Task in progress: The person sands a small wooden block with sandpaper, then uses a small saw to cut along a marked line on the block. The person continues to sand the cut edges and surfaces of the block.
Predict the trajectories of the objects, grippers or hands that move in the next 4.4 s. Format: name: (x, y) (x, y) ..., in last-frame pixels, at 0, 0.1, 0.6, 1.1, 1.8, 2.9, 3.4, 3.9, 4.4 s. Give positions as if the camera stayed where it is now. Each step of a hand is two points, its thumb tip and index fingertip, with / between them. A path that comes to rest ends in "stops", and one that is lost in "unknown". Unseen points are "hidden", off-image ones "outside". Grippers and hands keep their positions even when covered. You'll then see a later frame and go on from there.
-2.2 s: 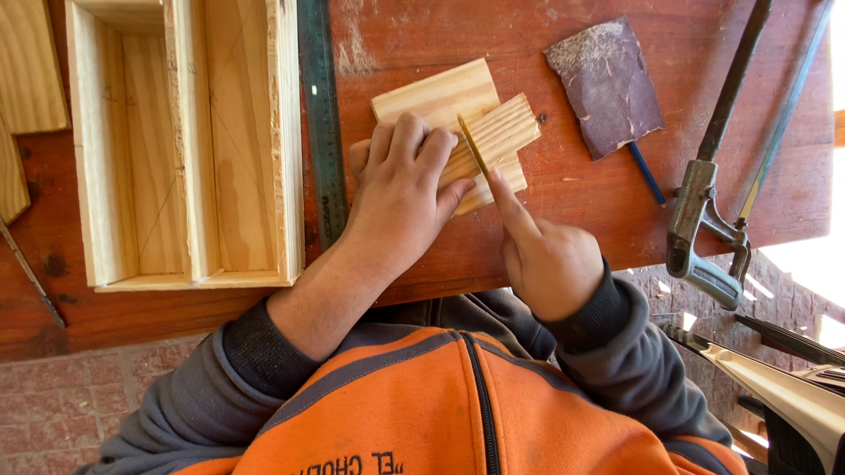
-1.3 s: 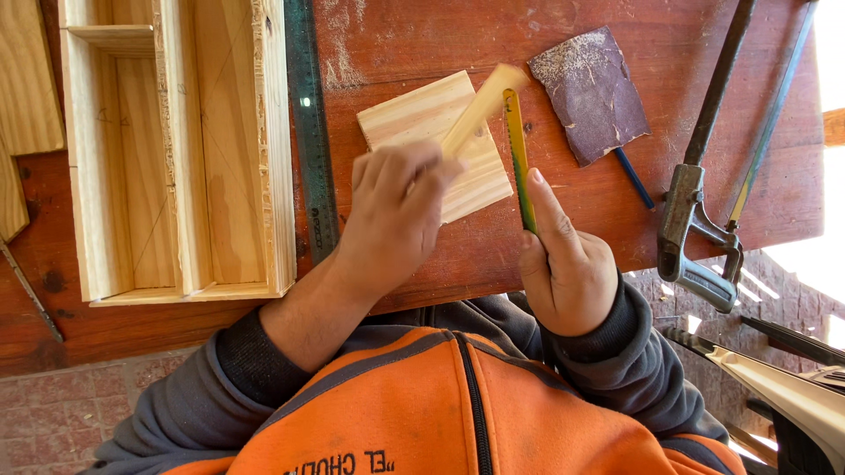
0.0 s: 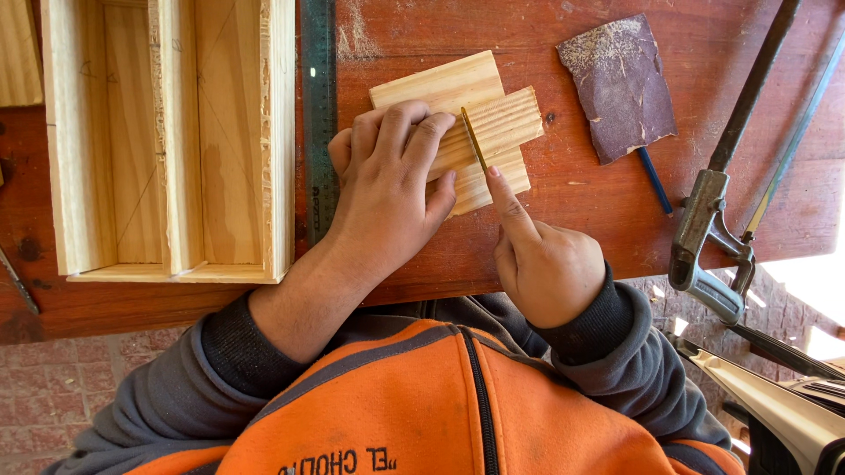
yellow hacksaw blade: (478, 150) (479, 150) (480, 148) (478, 148) (479, 149) (475, 132) (480, 161) (474, 143) (475, 148)
right hand: (512, 233)/(488, 169) (509, 231)/(486, 168) (512, 231)/(487, 167) (514, 228)/(489, 167) (512, 228)/(488, 171) (503, 208)/(485, 152) (514, 238)/(493, 183) (504, 226)/(484, 168) (500, 231)/(485, 171)

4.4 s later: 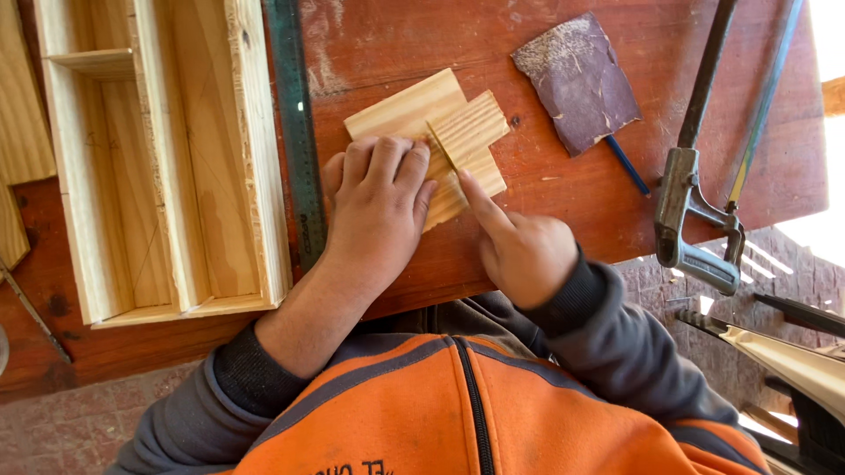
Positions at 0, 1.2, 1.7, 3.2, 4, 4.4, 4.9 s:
narrow wooden strip: (449, 142) (453, 155) stops
yellow hacksaw blade: (449, 160) (489, 185) (466, 185) (460, 178) (447, 153) (443, 146) (475, 195)
left hand: (436, 182)/(424, 145) (442, 192)/(435, 151) (443, 189)/(436, 165) (449, 201)/(437, 167) (444, 196)/(435, 164) (429, 195)/(434, 173) (449, 200)/(437, 164)
right hand: (486, 233)/(461, 180) (518, 243)/(506, 188) (505, 256)/(482, 200) (505, 243)/(479, 193) (490, 224)/(468, 171) (483, 217)/(464, 165) (512, 261)/(496, 212)

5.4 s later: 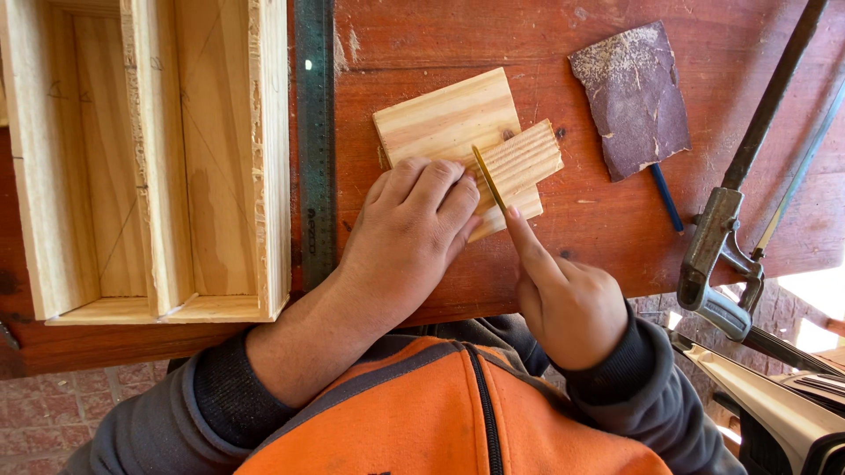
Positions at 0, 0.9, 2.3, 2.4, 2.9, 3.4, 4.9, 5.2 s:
narrow wooden strip: (491, 173) (494, 168) (487, 160) (490, 162) (491, 160) (488, 156) stops
yellow hacksaw blade: (495, 191) (478, 164) (471, 154) (484, 179) (469, 152) (470, 158) (474, 160) (475, 163)
left hand: (479, 219)/(471, 186) (477, 210)/(473, 175) (469, 208)/(467, 173) (477, 206)/(469, 173) (472, 206)/(466, 174) (473, 207)/(465, 178) (470, 200)/(462, 170) (475, 199)/(463, 171)
right hand: (528, 269)/(513, 215) (515, 258)/(500, 192) (505, 240)/(487, 186) (522, 260)/(503, 203) (507, 238)/(486, 179) (509, 244)/(493, 184) stops

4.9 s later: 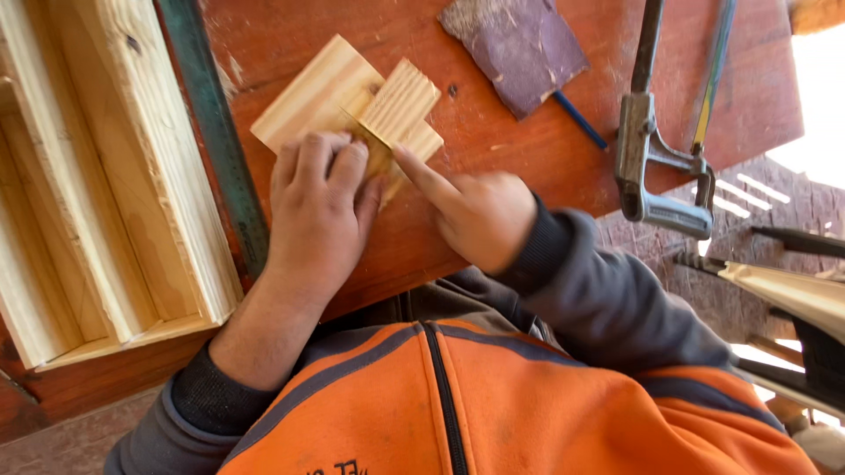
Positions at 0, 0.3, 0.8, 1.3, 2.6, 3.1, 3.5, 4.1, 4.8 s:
narrow wooden strip: (379, 128) (379, 130) (378, 129) (361, 119) (353, 136) (387, 164) (381, 155) stops
yellow hacksaw blade: (376, 137) (380, 140) (395, 148) (386, 133) (377, 143) (385, 158) (381, 158) (385, 161) (391, 163)
left hand: (381, 175)/(361, 149) (385, 172)/(363, 150) (381, 169)/(361, 147) (377, 168)/(357, 147) (351, 173)/(328, 126) (381, 215)/(362, 165) (379, 199)/(352, 156) (384, 191)/(357, 153) (383, 191)/(357, 156)
right hand: (440, 203)/(398, 153) (442, 207)/(402, 157) (457, 217)/(419, 169) (455, 194)/(412, 146) (439, 215)/(403, 168) (442, 224)/(404, 175) (438, 224)/(398, 176) (443, 227)/(398, 183) (447, 225)/(407, 183)

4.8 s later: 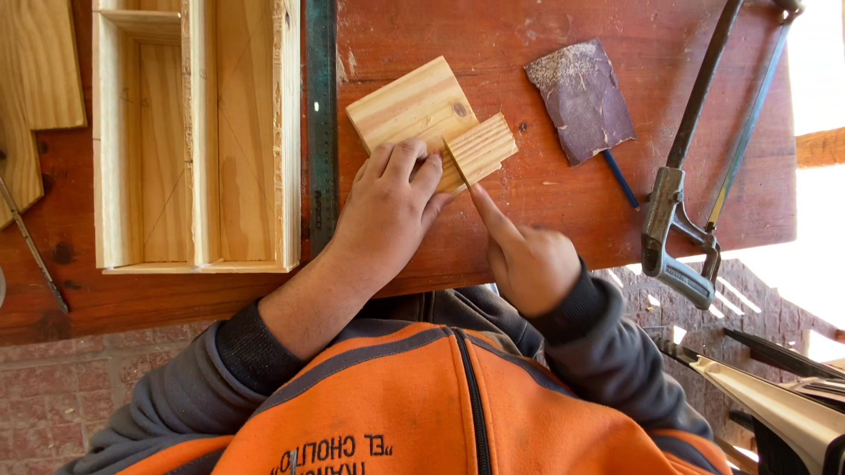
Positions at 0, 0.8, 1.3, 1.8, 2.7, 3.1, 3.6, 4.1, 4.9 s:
narrow wooden strip: (458, 158) (458, 153) (461, 148) (460, 147) (457, 146) (454, 149) (452, 146) (452, 136) (463, 107)
yellow hacksaw blade: (462, 172) (465, 177) (457, 157) (443, 140) (450, 148) (465, 170) (447, 147) (439, 132) (523, 159)
left hand: (448, 194)/(437, 158) (447, 192)/(435, 156) (447, 187)/(437, 151) (444, 191)/(435, 151) (447, 187)/(436, 148) (447, 189)/(436, 150) (443, 189)/(431, 150) (440, 185)/(430, 144) (432, 142)/(453, 124)
right hand: (495, 238)/(473, 191) (503, 246)/(477, 196) (498, 227)/(473, 177) (481, 213)/(459, 164) (492, 218)/(467, 168) (506, 238)/(479, 192) (488, 215)/(464, 166) (481, 204)/(457, 156) (539, 222)/(535, 161)

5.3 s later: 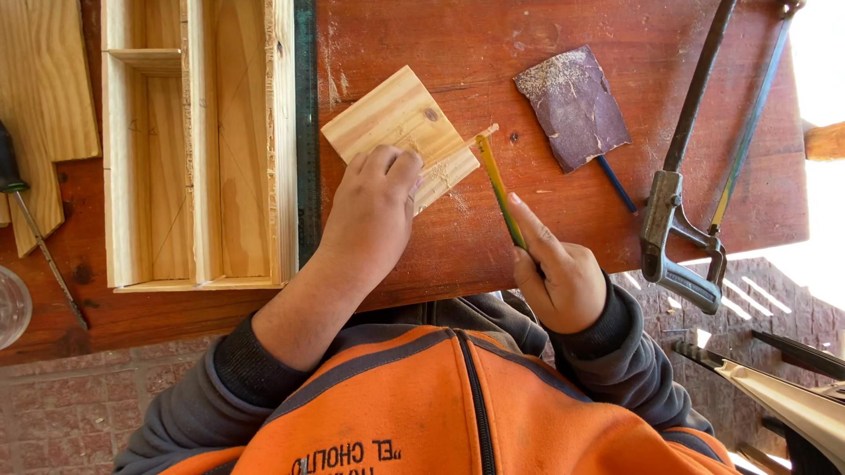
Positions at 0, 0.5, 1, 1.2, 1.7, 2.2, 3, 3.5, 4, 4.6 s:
yellow hacksaw blade: (500, 191) (465, 186) (451, 185) (450, 184) (449, 181) (444, 168) stops
wide square wooden board: (400, 144) (431, 171) (424, 167) stops
left hand: (412, 177)/(418, 174) (435, 199)/(419, 157) (437, 210)/(430, 183) (441, 203)/(434, 174) (440, 200)/(432, 174) (443, 198)/(434, 174) (440, 198)/(430, 171) (439, 196)/(424, 172) stops
right hand: (519, 248)/(507, 190) (499, 262)/(480, 214) (486, 256)/(463, 206) (488, 255)/(462, 206) (484, 251)/(461, 202) (478, 239)/(459, 191) (481, 238)/(462, 187) (494, 244)/(476, 192) (490, 242)/(463, 193) (486, 243)/(462, 192)

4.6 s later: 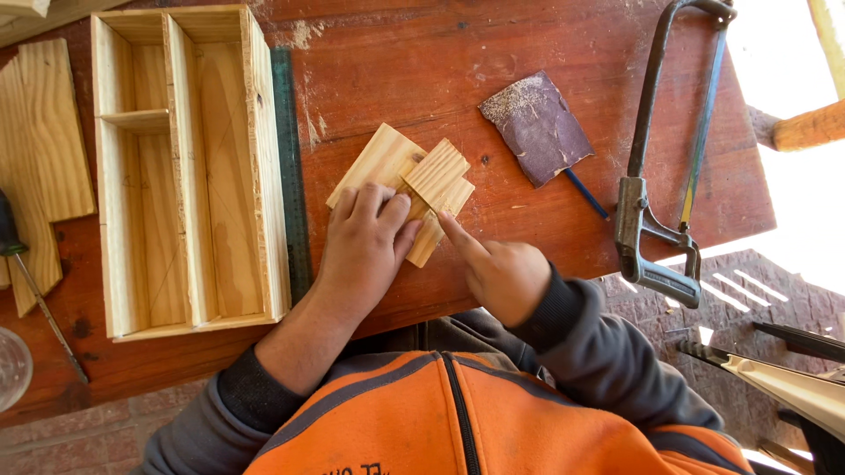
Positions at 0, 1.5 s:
yellow hacksaw blade: (426, 202) (495, 88)
left hand: (418, 218)/(404, 201) (401, 226)/(413, 202)
right hand: (470, 264)/(442, 218) (508, 145)/(502, 84)

